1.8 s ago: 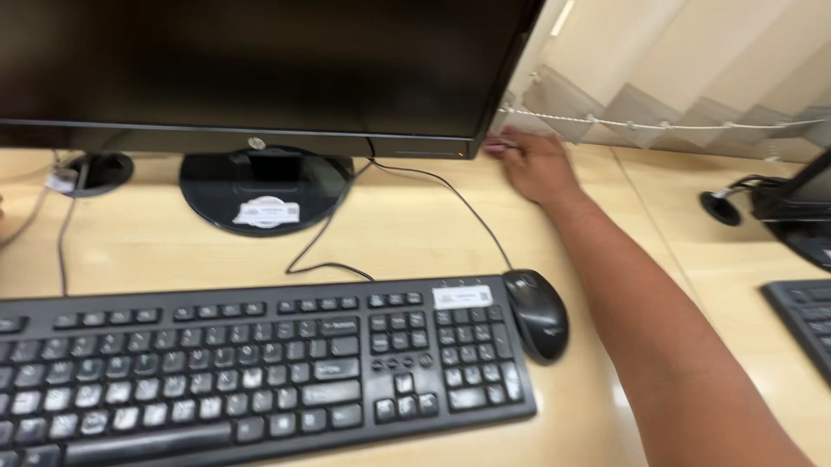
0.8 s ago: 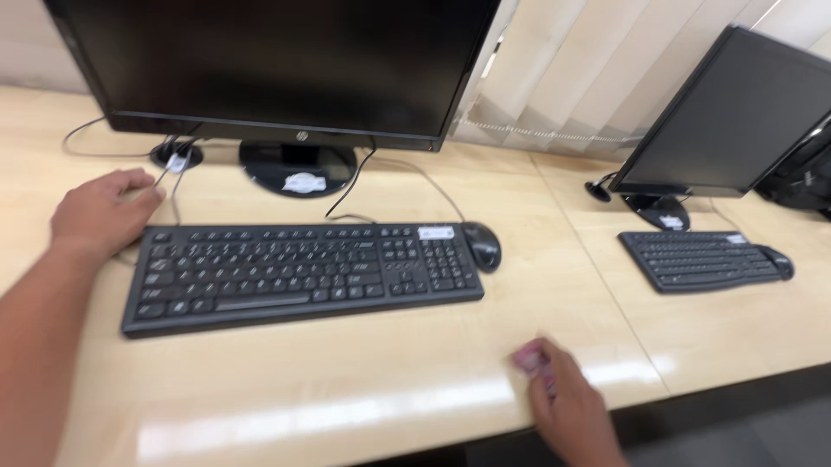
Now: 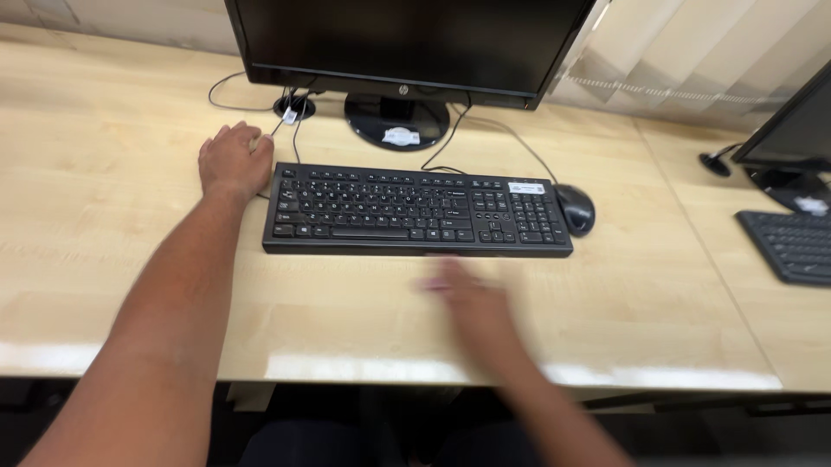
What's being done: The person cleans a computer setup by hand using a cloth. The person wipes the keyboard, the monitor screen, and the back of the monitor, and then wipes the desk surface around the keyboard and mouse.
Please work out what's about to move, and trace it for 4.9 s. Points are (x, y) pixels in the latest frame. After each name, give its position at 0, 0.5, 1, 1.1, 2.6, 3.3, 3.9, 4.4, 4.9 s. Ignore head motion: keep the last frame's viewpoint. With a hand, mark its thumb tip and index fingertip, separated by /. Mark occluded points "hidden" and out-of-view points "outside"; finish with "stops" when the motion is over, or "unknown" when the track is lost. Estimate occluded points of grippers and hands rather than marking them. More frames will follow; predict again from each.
pink patterned cloth: (444, 276) (422, 278) (699, 309) (727, 313) (590, 177) (692, 206) (685, 168) (624, 287) (632, 284)
left hand: (268, 140)/(259, 132) (269, 143)/(254, 137) (276, 138)/(259, 142) (273, 134)/(253, 137) (273, 139)/(247, 148) (255, 132)/(235, 138) (259, 141)/(239, 142) stops
right hand: (450, 273)/(436, 284) (403, 298)/(413, 274) (642, 298)/(648, 297) (717, 305)/(731, 317) (591, 177)/(592, 171) (723, 137)/(691, 134) (751, 135)/(749, 126) (703, 260)/(698, 241) (611, 269)/(619, 243)

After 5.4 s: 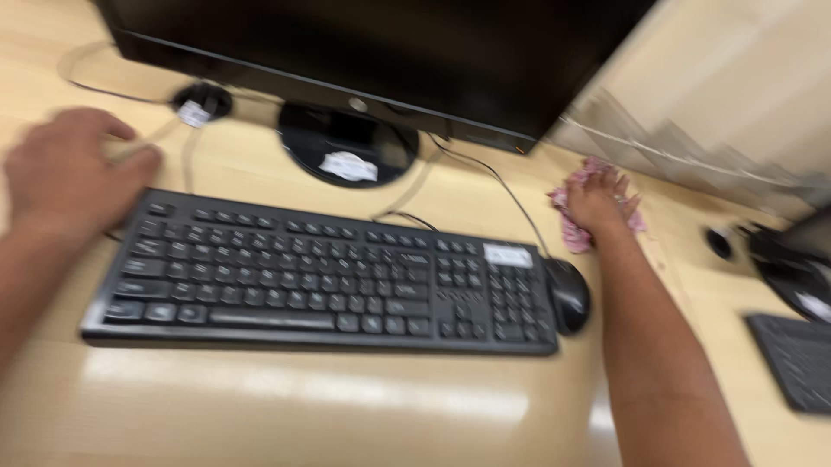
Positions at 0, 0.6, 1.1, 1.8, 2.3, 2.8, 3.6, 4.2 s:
pink patterned cloth: (592, 202) (610, 245) (680, 416) (554, 188) (613, 214) (634, 271) (454, 175) (630, 222)
left hand: (148, 157)/(119, 148) (145, 146)/(118, 140) (141, 148)/(118, 133) (168, 143)/(140, 131) (145, 137)/(141, 109) (144, 163)/(138, 125) (180, 159)/(174, 127) (178, 149)/(174, 117)
right hand: (572, 181)/(594, 167) (568, 229)/(589, 199) (639, 380)/(678, 351) (530, 165)/(531, 156) (577, 204)/(595, 179) (594, 255)/(616, 234) (446, 159)/(450, 169) (608, 205)/(629, 188)

